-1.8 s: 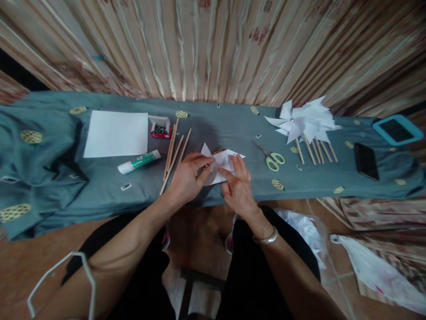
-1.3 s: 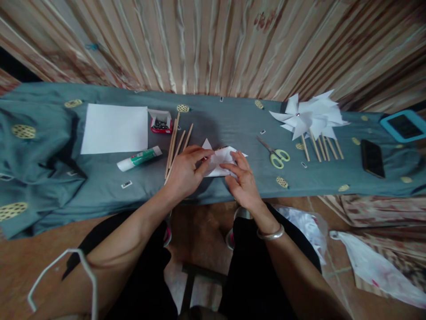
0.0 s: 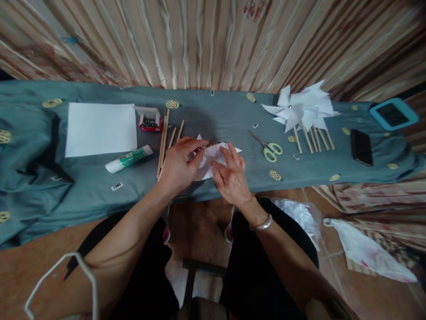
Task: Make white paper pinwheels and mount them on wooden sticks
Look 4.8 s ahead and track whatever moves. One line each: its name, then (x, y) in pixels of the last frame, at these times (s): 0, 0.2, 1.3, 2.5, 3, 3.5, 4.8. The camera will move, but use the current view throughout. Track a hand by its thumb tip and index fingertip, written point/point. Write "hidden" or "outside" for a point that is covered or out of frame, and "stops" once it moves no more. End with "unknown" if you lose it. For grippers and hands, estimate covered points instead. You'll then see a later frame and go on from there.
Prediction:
left hand: (202, 149)/(209, 145) (203, 147)/(208, 143) (201, 148)/(208, 144) (202, 147)/(207, 143) (200, 147)/(206, 143) (201, 153)/(207, 149) (215, 164)/(215, 165)
right hand: (214, 169)/(208, 164) (224, 159)/(213, 161) (211, 171)/(207, 164) (224, 159)/(214, 162) (226, 159)/(216, 159) (214, 171)/(211, 163) (223, 171)/(218, 165)

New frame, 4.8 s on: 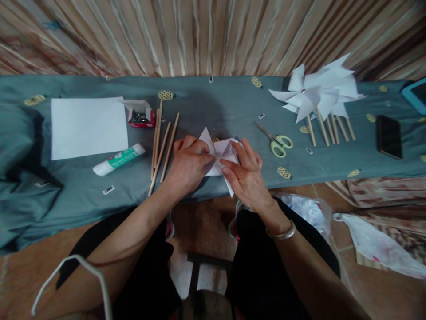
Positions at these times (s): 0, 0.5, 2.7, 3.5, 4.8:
left hand: (215, 163)/(215, 164) (213, 161)/(215, 163) (195, 152)/(197, 107) (156, 132)/(147, 96) (246, 172)/(242, 169)
right hand: (223, 171)/(218, 164) (226, 166)/(217, 163) (122, 98)/(128, 107) (154, 112)/(157, 115) (246, 175)/(236, 169)

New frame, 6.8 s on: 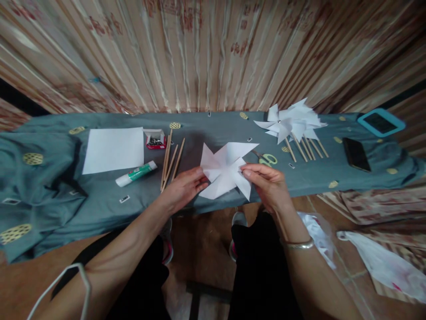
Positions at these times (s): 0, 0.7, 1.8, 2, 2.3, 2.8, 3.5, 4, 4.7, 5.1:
left hand: (206, 170)/(206, 170) (228, 178)/(222, 173) (233, 181)/(226, 177) (233, 181)/(227, 178) (234, 181)/(228, 177) (233, 182)/(228, 180) (230, 180)/(223, 180) (232, 179)/(224, 175) stops
right hand: (242, 173)/(244, 168) (239, 176)/(238, 174) (235, 178)/(233, 179) (236, 178)/(233, 179) (236, 179)/(233, 180) (236, 179)/(235, 180) (233, 179)/(232, 180) stops

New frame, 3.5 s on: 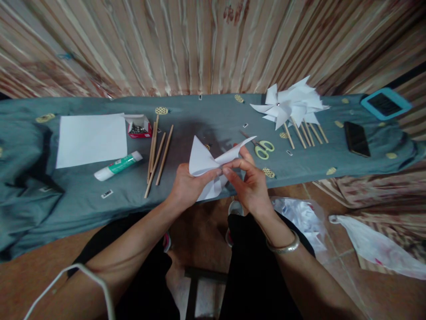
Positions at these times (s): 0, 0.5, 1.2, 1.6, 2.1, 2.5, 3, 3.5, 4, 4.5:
white paper pinwheel: (216, 165) (216, 165) (217, 165) (216, 166) (216, 166) (218, 169) (218, 170) (218, 168) (220, 168) (216, 175)
left hand: (221, 170)/(214, 171) (223, 170)/(215, 166) (223, 170)/(215, 166) (225, 171)/(215, 169) (223, 170)/(214, 167) (224, 173)/(216, 168) (223, 174)/(215, 170) (220, 172)/(214, 169) (221, 172)/(213, 172) (221, 181)/(215, 178)
right hand: (224, 169)/(223, 171) (224, 170)/(224, 170) (224, 169)/(224, 170) (224, 169)/(224, 171) (223, 169)/(230, 164) (223, 172)/(234, 145) (222, 173)/(232, 151) (223, 171)/(232, 152) (223, 171)/(233, 154) (223, 173)/(233, 151)

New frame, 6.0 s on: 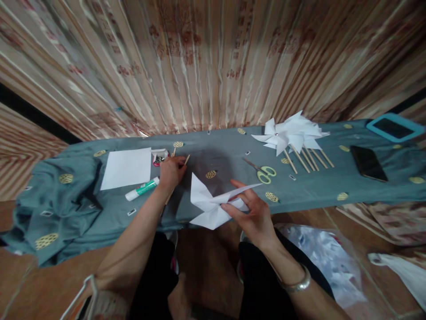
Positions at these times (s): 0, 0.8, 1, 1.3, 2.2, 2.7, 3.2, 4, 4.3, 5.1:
white paper pinwheel: (216, 204) (222, 217) (221, 217) (222, 217) (224, 219) (222, 214) (222, 195) (204, 203) stops
wooden stick: (182, 171) (218, 200) (220, 200) (224, 201) (225, 203) (227, 202) (187, 244) (201, 253) (208, 251) (209, 251)
left hand: (185, 165)/(188, 160) (222, 207)/(221, 202) (219, 209)/(221, 204) (219, 211)/(221, 208) (219, 212)/(222, 208) (220, 214)/(219, 211) (222, 210)/(218, 208) (213, 233)/(207, 219) (212, 230)/(209, 221) (211, 229)/(209, 224)
right hand: (221, 203)/(228, 183) (237, 209)/(244, 180) (236, 210)/(245, 183) (239, 211)/(248, 184) (238, 215)/(248, 183) (236, 210)/(243, 180) (225, 196)/(229, 187) (206, 201)/(207, 191) (207, 202)/(205, 189) (211, 202)/(216, 178)

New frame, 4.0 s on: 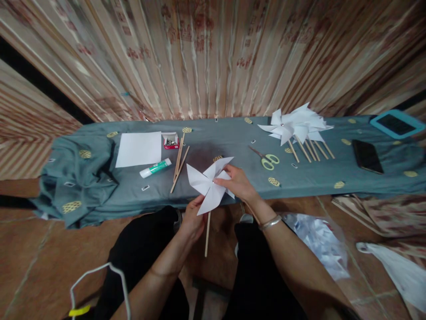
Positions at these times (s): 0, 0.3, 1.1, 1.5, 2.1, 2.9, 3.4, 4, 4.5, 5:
left hand: (221, 204)/(215, 195) (219, 203)/(215, 197) (218, 202)/(215, 200) (218, 201)/(216, 199) (218, 202)/(215, 199) (219, 202)/(215, 198) (219, 202)/(215, 198) (219, 201)/(216, 198) (217, 203)/(219, 202) (220, 205)/(219, 204)
right hand: (213, 181)/(214, 172) (214, 182)/(212, 171) (217, 182)/(223, 161) (214, 181)/(213, 177) (214, 183)/(212, 186) (216, 177)/(231, 154) (214, 183)/(228, 155) (212, 183)/(224, 158) stops

